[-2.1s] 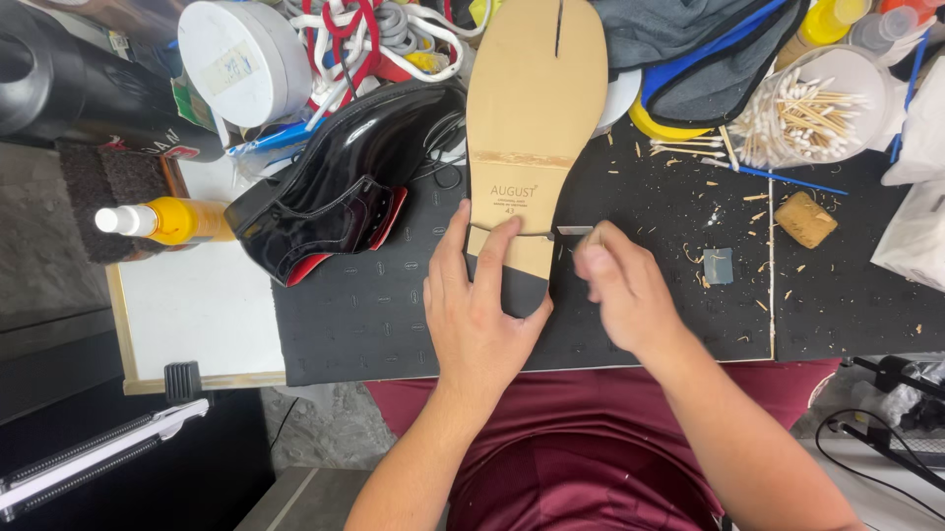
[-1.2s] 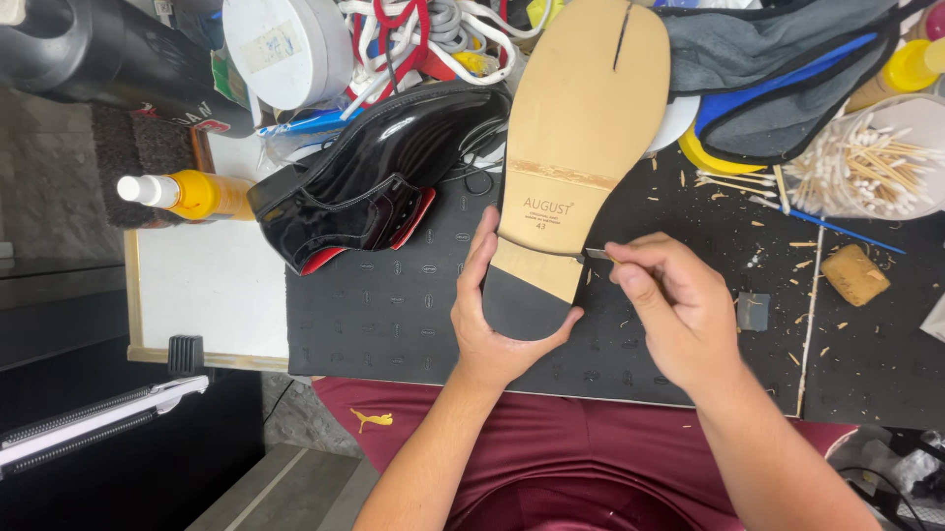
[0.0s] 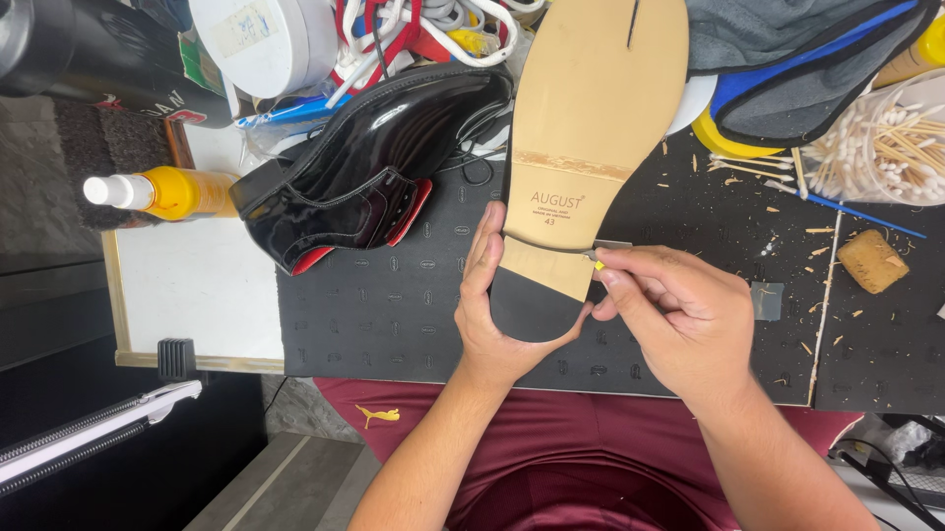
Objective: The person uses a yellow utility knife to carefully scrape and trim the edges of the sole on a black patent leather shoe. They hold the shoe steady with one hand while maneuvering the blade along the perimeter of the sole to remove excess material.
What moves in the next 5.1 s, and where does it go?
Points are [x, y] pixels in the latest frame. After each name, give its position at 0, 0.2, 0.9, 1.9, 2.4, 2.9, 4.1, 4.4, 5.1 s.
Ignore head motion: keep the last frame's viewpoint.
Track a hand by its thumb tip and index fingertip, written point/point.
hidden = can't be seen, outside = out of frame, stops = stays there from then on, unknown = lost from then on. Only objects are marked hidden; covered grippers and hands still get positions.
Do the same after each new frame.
yellow utility knife: [600, 265] [601, 267] [611, 272] [603, 269] [610, 267] [601, 264] [608, 265] [610, 265] [661, 255]
right hand: [610, 277]/[604, 252] [612, 278]/[605, 256] [629, 279]/[616, 258] [615, 279]/[604, 255] [622, 278]/[615, 253] [612, 276]/[602, 253] [628, 271]/[611, 250] [628, 272]/[611, 252] [655, 255]/[641, 235]

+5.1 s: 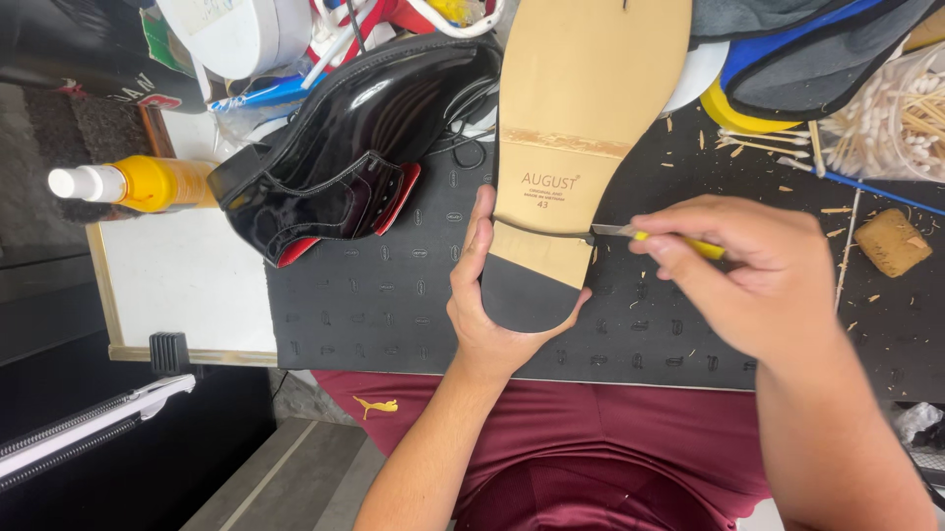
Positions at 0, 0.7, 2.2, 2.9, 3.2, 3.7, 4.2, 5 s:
yellow utility knife: [667, 242] [644, 255] [643, 264] [623, 265] [624, 259] [632, 269] [601, 253] [594, 248]
right hand: [661, 242]/[646, 221] [610, 248]/[600, 227] [612, 246]/[607, 226] [601, 256]/[595, 232] [610, 258]/[598, 233] [604, 256]/[597, 230] [615, 262]/[603, 239] [602, 259]/[594, 241]

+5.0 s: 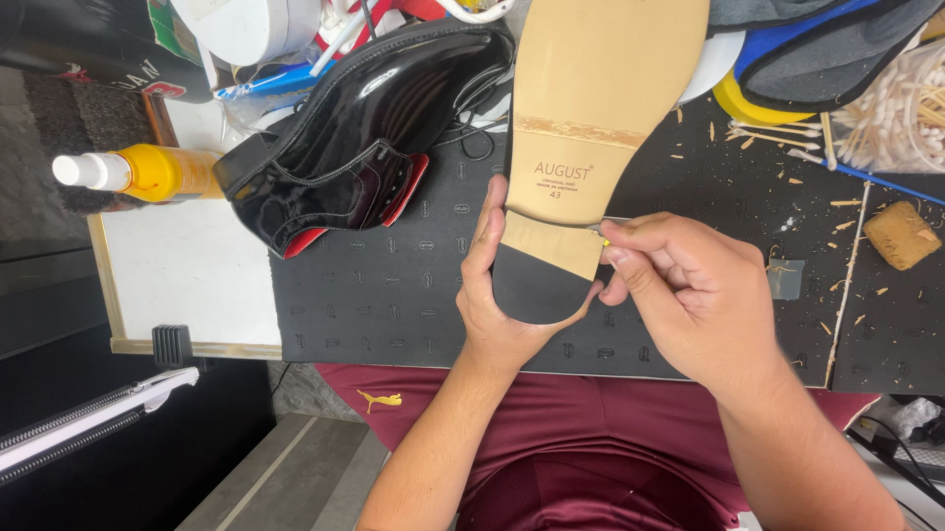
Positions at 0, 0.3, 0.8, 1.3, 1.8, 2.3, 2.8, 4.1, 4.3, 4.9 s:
yellow utility knife: [608, 243] [610, 247] [618, 243] [659, 240] [658, 236] [657, 231] [655, 237] [658, 237] [651, 242] [660, 252]
right hand: [616, 254]/[608, 237] [624, 260]/[613, 247] [647, 256]/[626, 249] [632, 244]/[619, 226] [627, 249]/[620, 228] [624, 241]/[621, 221] [625, 251]/[624, 233] [622, 240]/[624, 225] [618, 244]/[620, 233] [626, 244]/[626, 232]

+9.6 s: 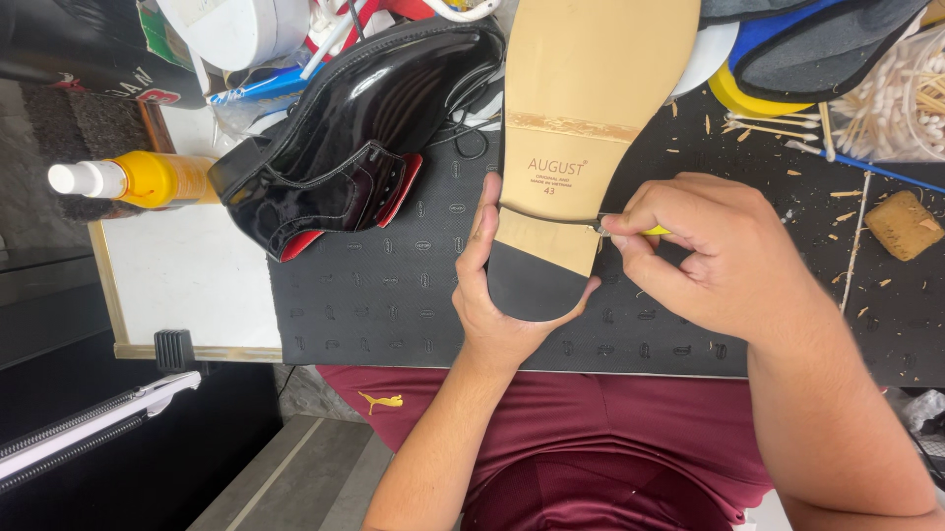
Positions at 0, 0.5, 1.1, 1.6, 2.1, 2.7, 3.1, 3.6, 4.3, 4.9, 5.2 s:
black patent leather shoe with tan sole: [577, 121] [581, 119] [578, 117] [574, 117] [589, 108] [593, 111] [594, 119] [590, 160] [615, 166] [610, 152] [604, 153]
yellow utility knife: [651, 230] [646, 231] [672, 224] [657, 239] [623, 226] [630, 227] [673, 246] [768, 254] [758, 225] [725, 249] [713, 242]
left hand: [601, 281]/[493, 209] [602, 281]/[497, 211] [601, 280]/[491, 208] [605, 313]/[483, 206] [561, 249]/[608, 207] [595, 251]/[604, 223] [585, 249]/[591, 224] [596, 262]/[592, 254] [638, 271]/[630, 262] [641, 273]/[623, 250] [640, 269]/[625, 258]
right hand: [621, 245]/[619, 229] [617, 245]/[618, 230] [641, 230]/[646, 222] [624, 244]/[624, 226] [630, 242]/[630, 216] [644, 243]/[645, 222] [647, 273]/[652, 238] [754, 259]/[774, 221] [772, 225]/[729, 194] [712, 243]/[700, 232] [698, 235]/[685, 224]

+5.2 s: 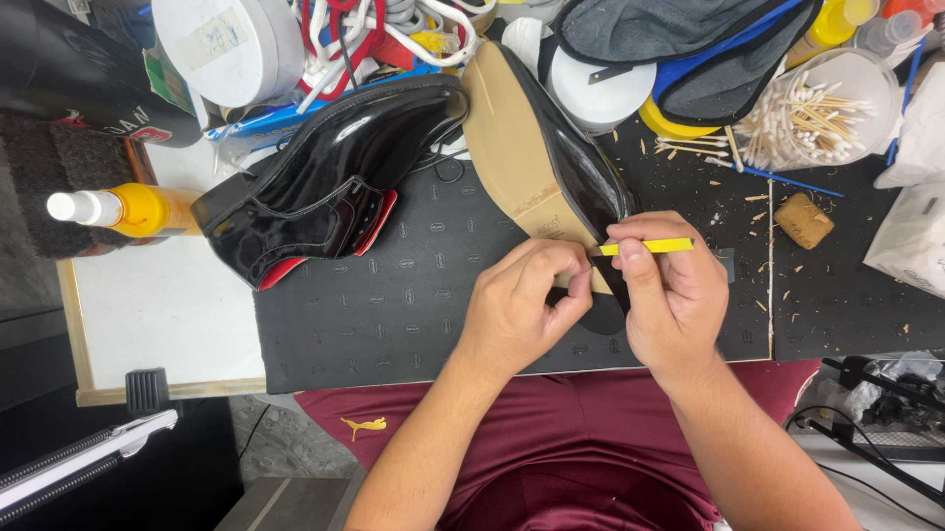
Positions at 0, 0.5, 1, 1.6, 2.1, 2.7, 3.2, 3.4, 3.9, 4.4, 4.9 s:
yellow utility knife: [644, 246] [616, 245] [631, 250] [623, 259] [620, 260] [616, 261] [621, 265] [613, 264] [610, 262] [606, 265] [636, 245]
left hand: [588, 275]/[572, 264] [588, 272]/[554, 284] [589, 271]/[549, 293] [585, 269]/[546, 296] [583, 269]/[543, 293] [582, 269]/[542, 293] [583, 269]/[540, 292] [582, 267]/[541, 294] [581, 268]/[539, 294] [580, 268]/[540, 294] [584, 277]/[569, 245]
right hand: [631, 241]/[620, 233] [594, 238]/[592, 241] [616, 236]/[609, 247] [606, 248]/[602, 251] [602, 247]/[600, 250] [595, 248]/[594, 251] [604, 248]/[602, 253] [589, 253]/[592, 253] [587, 252]/[589, 253] [581, 254]/[584, 255] [626, 234]/[619, 232]

